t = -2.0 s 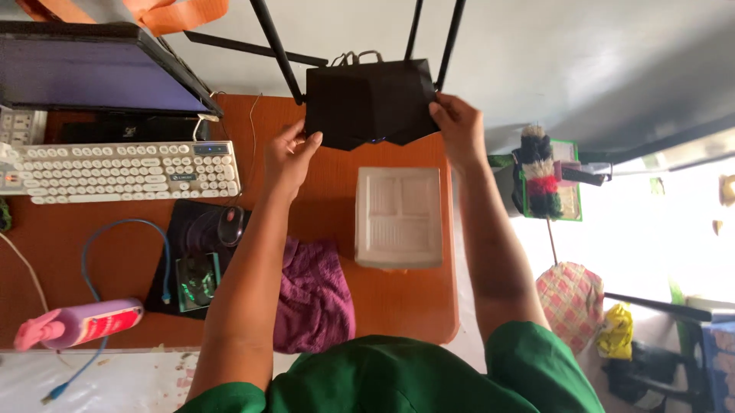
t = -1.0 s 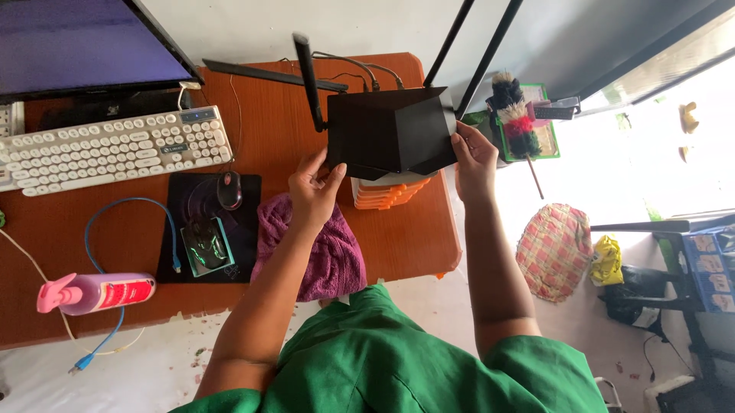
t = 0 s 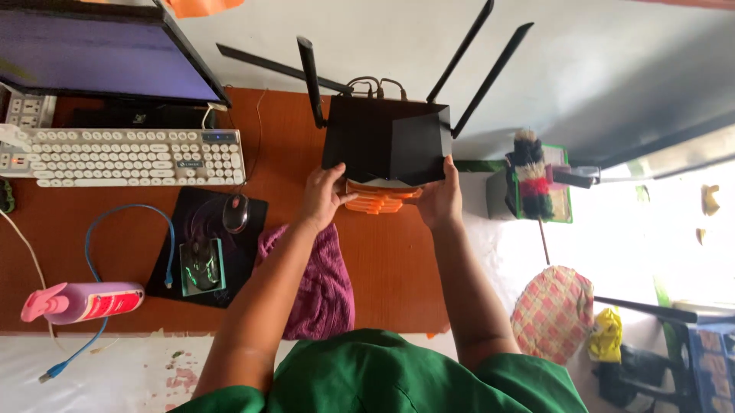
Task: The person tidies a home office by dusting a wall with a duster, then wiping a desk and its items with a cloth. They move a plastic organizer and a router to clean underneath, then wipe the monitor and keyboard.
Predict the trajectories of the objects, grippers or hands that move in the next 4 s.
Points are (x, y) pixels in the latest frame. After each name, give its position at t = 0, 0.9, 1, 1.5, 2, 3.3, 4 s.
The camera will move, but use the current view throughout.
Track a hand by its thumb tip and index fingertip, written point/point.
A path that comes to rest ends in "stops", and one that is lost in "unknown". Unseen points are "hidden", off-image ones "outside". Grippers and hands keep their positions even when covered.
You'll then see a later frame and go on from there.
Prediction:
black router with antennas: (387, 140) (366, 61) (366, 59) (355, 55) (353, 54) (312, 39) (298, 39)
orange and white plastic drawer organizer: (380, 197) (363, 144) (362, 142) (358, 138) (350, 138) (322, 115) (307, 111)
left hand: (341, 166)/(341, 168) (318, 80)/(319, 91) (319, 78)/(322, 88) (306, 71)/(309, 85) (306, 80)/(300, 104) (264, 66)/(270, 75) (250, 65)/(250, 72)
right hand: (450, 161)/(430, 147) (427, 85)/(416, 87) (426, 84)/(413, 86) (419, 76)/(415, 82) (421, 77)/(407, 75) (377, 54)/(369, 55) (362, 51)/(360, 59)

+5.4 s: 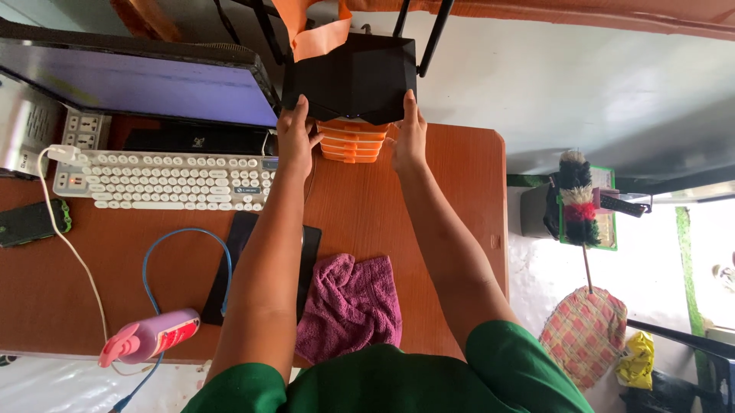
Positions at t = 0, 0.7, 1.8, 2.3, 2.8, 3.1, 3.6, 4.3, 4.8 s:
black router with antennas: (349, 78) (352, 69) (354, 87) (353, 89) (336, 104) stops
orange and white plastic drawer organizer: (353, 140) (336, 148) stops
purple cloth: (350, 304) (350, 304) (350, 304) (350, 304) (350, 304) (351, 309) (400, 239) (369, 283) (305, 298)
left hand: (304, 99)/(298, 103) (302, 97)/(294, 89) (310, 112)/(310, 100) (313, 111)/(312, 99) (302, 129)/(298, 118) (341, 225)/(344, 215) (359, 274)/(354, 261) (322, 324)/(317, 302) (120, 344)/(24, 339)
right hand: (412, 94)/(408, 99) (423, 125)/(429, 105) (422, 119)/(419, 114) (422, 118)/(419, 112) (383, 191)/(380, 201) (324, 319)/(317, 281) (376, 245)/(385, 218) (359, 294)/(354, 275) (325, 297)/(323, 273)

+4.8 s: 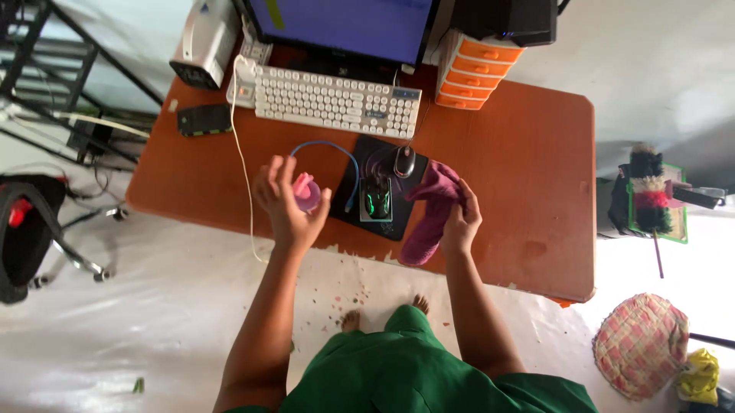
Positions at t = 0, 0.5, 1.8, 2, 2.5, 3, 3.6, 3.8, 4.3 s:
purple cloth: (434, 209) (419, 164) (588, 239) (598, 241) (631, 238) (449, 135) (431, 60) outside outside
pink spray bottle: (305, 193) (300, 192) (515, 246) (529, 248) (523, 233) (535, 232) stops
left hand: (328, 189)/(292, 155) (323, 204)/(293, 163) (534, 262)/(560, 226) (547, 263)/(572, 230) (517, 259)/(539, 215) (454, 145)/(443, 86) (397, 83)/(411, 72) (329, 20)/(338, 21) outside
right hand: (456, 204)/(458, 182) (445, 161)/(455, 136) (605, 246)/(625, 227) (614, 249)/(632, 230) (642, 249)/(679, 232) (448, 150)/(459, 114) (448, 58)/(469, 30) (465, 2)/outside outside

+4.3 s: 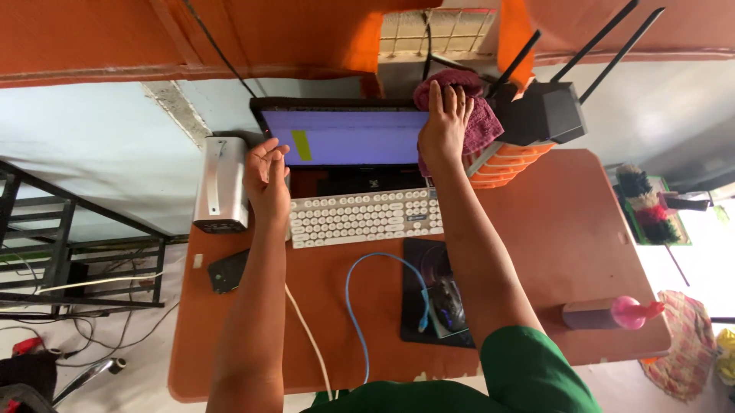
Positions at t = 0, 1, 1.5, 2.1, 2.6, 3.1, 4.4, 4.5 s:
purple cloth: (462, 115) (316, 110) (441, 118) (473, 119) (398, 111) (323, 105) (314, 270) (335, 282)
left hand: (277, 152)/(276, 142) (264, 150)/(266, 142) (303, 129)/(294, 114) (270, 122)/(247, 108) (248, 118)/(243, 109) (228, 124)/(232, 120) (290, 236)/(289, 215) (320, 259)/(316, 237)
right hand: (434, 117)/(436, 81) (300, 117)/(283, 83) (423, 121)/(415, 89) (451, 114)/(453, 84) (374, 112)/(369, 82) (296, 107)/(290, 76) (338, 235)/(321, 223) (361, 249)/(337, 243)

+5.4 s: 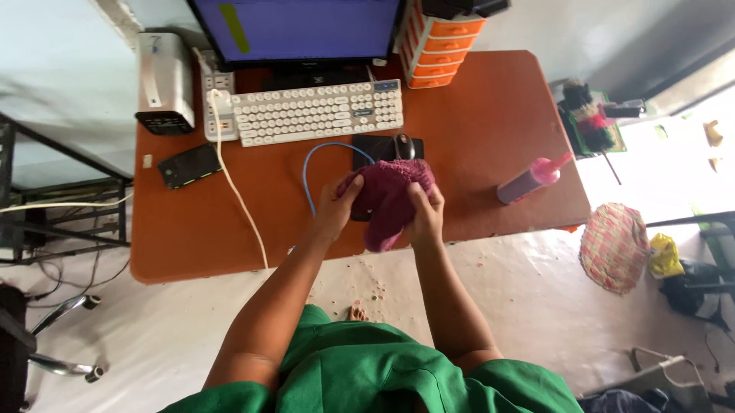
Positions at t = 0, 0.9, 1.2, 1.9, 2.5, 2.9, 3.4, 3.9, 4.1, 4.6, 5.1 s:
purple cloth: (388, 198) outside outside (285, 57) (266, 24) (253, 24) outside outside outside outside (432, 21)
left hand: (361, 177)/(370, 177) (166, 60)/(172, 54) (159, 50)/(167, 42) (173, 52)/(178, 46) (184, 47)/(190, 41) (184, 48)/(191, 43) outside (318, 7)/outside (346, 10)/outside (351, 5)/outside (346, 4)/outside
right hand: (412, 188)/(407, 176) (254, 9)/outside (228, 10)/outside (261, 76)/(262, 60) (243, 47)/(245, 23) (226, 34)/(232, 20) outside (385, 0)/outside (411, 1)/outside outside (427, 28)/(437, 10)

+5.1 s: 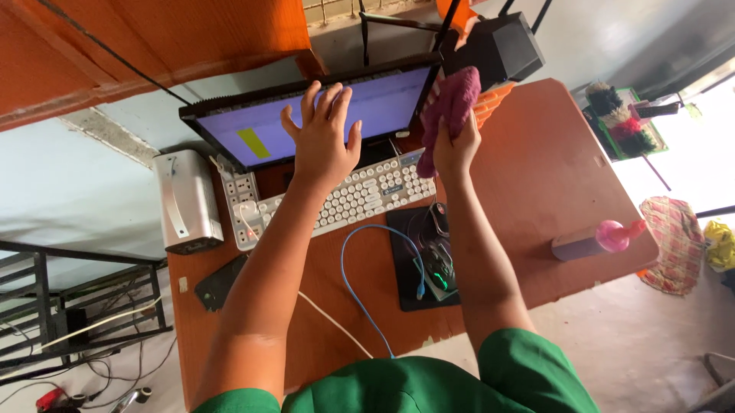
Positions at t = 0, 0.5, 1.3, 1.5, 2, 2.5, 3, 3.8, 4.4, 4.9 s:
purple cloth: (449, 111) (406, 252) (433, 192) (419, 165) (411, 152) (415, 143) (420, 128) (374, 162) (331, 172) (351, 165)
left hand: (358, 125)/(347, 91) (405, 240)/(400, 218) (436, 135)/(434, 124) (429, 98)/(431, 70) (418, 87)/(416, 59) (415, 85)/(416, 60) (404, 93)/(406, 69) (343, 152)/(341, 135) (279, 179)/(277, 163) (315, 176)/(313, 160)
right hand: (445, 118)/(453, 100) (412, 253)/(411, 234) (435, 183)/(451, 156) (420, 159)/(433, 134) (410, 138)/(416, 112) (411, 133)/(423, 107) (423, 113)/(434, 81) (390, 148)/(385, 141) (347, 155)/(340, 149) (370, 148)/(361, 142)

